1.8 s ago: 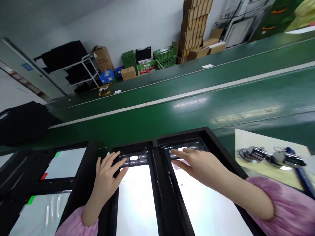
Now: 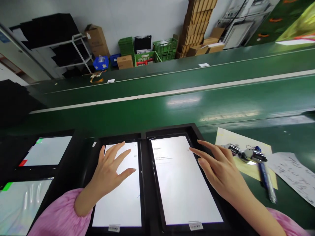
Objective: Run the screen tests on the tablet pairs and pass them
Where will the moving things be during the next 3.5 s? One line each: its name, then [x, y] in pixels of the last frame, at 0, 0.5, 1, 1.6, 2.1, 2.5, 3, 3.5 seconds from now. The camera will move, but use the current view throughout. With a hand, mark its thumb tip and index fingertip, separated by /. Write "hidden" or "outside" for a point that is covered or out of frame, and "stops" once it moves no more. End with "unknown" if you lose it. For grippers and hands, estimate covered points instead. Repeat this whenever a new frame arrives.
black foam tray with two tablets: [150, 184] [150, 184] [139, 127] [149, 118] stops
clear protective screen film: hidden hidden [179, 184] [179, 184] [179, 184] [179, 184] [178, 178] [174, 152]
left hand: [131, 165]/[130, 151] [93, 204]/[93, 173] [95, 140]/[91, 135] [190, 153]/[188, 146] [180, 127]/[168, 127] [176, 189]/[182, 183] [171, 219]/[166, 231] [157, 134]/[156, 136]

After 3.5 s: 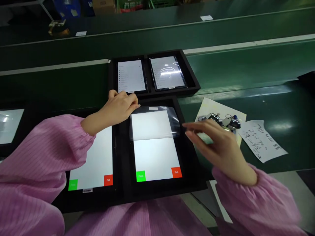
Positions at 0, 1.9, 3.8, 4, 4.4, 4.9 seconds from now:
clear protective screen film: [154, 123] [157, 195] [154, 147] stops
clear protective screen film: [96, 159] [96, 159] hidden [64, 185] [76, 159] [91, 156]
left hand: [135, 102]/[134, 105] [98, 117]/[101, 117] unknown
right hand: [186, 132]/[181, 126] [195, 220]/[178, 209] [142, 123]/[140, 111] [150, 122]/[147, 108] [137, 135]/[122, 129] [95, 159]/[96, 166]

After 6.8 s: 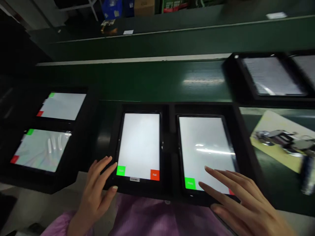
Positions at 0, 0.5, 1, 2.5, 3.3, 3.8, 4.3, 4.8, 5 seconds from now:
left hand: [114, 181]/[117, 164] [124, 172]/[128, 158] [125, 128]/[128, 119] [133, 106]/[133, 114] [130, 107]/[133, 115] [112, 179]/[118, 169] [112, 184]/[122, 174] [111, 183]/[119, 173] [117, 144]/[121, 135]
right hand: [212, 198]/[197, 182] [211, 186]/[206, 167] [184, 126]/[180, 118] [183, 117]/[173, 117] [177, 111]/[175, 112] unknown

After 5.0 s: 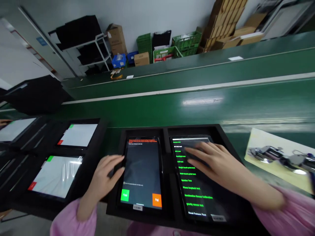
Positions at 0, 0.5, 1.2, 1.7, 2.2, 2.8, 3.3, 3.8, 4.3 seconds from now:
black foam tray with two tablets: [169, 175] [169, 175] [169, 175] [169, 175] [169, 175] [169, 175] [169, 142] [165, 106] [171, 108]
left hand: [122, 167]/[125, 158] [131, 149]/[132, 149] [134, 149]/[136, 145] [134, 149]/[135, 145] [135, 149]/[135, 146] [119, 158]/[118, 149] [115, 166]/[108, 154] [132, 123]/[130, 119] [154, 142]/[155, 140]
right hand: [190, 160]/[184, 151] [183, 148]/[182, 147] [183, 150]/[180, 144] [192, 135]/[194, 135] [232, 147]/[218, 143] [252, 171]/[232, 159] [240, 163]/[239, 151] [203, 119]/[205, 118] [192, 137]/[192, 140]

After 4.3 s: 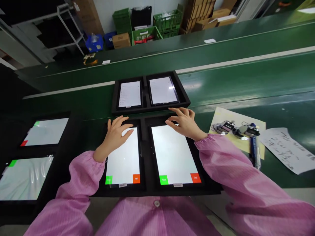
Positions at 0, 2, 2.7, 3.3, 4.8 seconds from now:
clear protective screen film: [173, 154] [177, 154] [172, 120] [173, 118] [173, 116]
left hand: [131, 129]/[133, 127] [145, 138]/[150, 143] [99, 182]/[96, 178] [118, 163]/[116, 156] unknown
right hand: [166, 120]/[167, 123] [202, 193]/[193, 194] [184, 111]/[184, 112] [186, 109]/[186, 109] [187, 111]/[189, 112]

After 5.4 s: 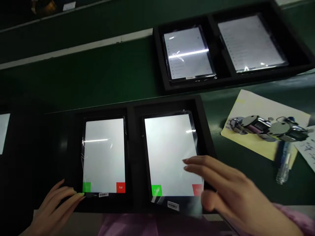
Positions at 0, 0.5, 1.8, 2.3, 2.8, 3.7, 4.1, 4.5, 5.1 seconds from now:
clear protective screen film: [173, 167] [147, 197] [173, 152] stops
clear protective screen film: [103, 156] [99, 156] [107, 126] [104, 127] [25, 137] [69, 149] [72, 157] [100, 163] [96, 235]
left hand: [70, 198]/[84, 192] [65, 163]/[65, 156] [77, 114]/[77, 117] [71, 117]/[76, 119] outside [19, 175]/[29, 173] [30, 206]/[37, 205] [83, 202]/[91, 196] outside
right hand: [197, 194]/[186, 170] outside/[179, 224] [154, 150]/[143, 134] [150, 123]/[148, 115] [106, 128]/[117, 116] [97, 226]/[98, 194] [105, 141]/[111, 126] [94, 191]/[104, 187] outside

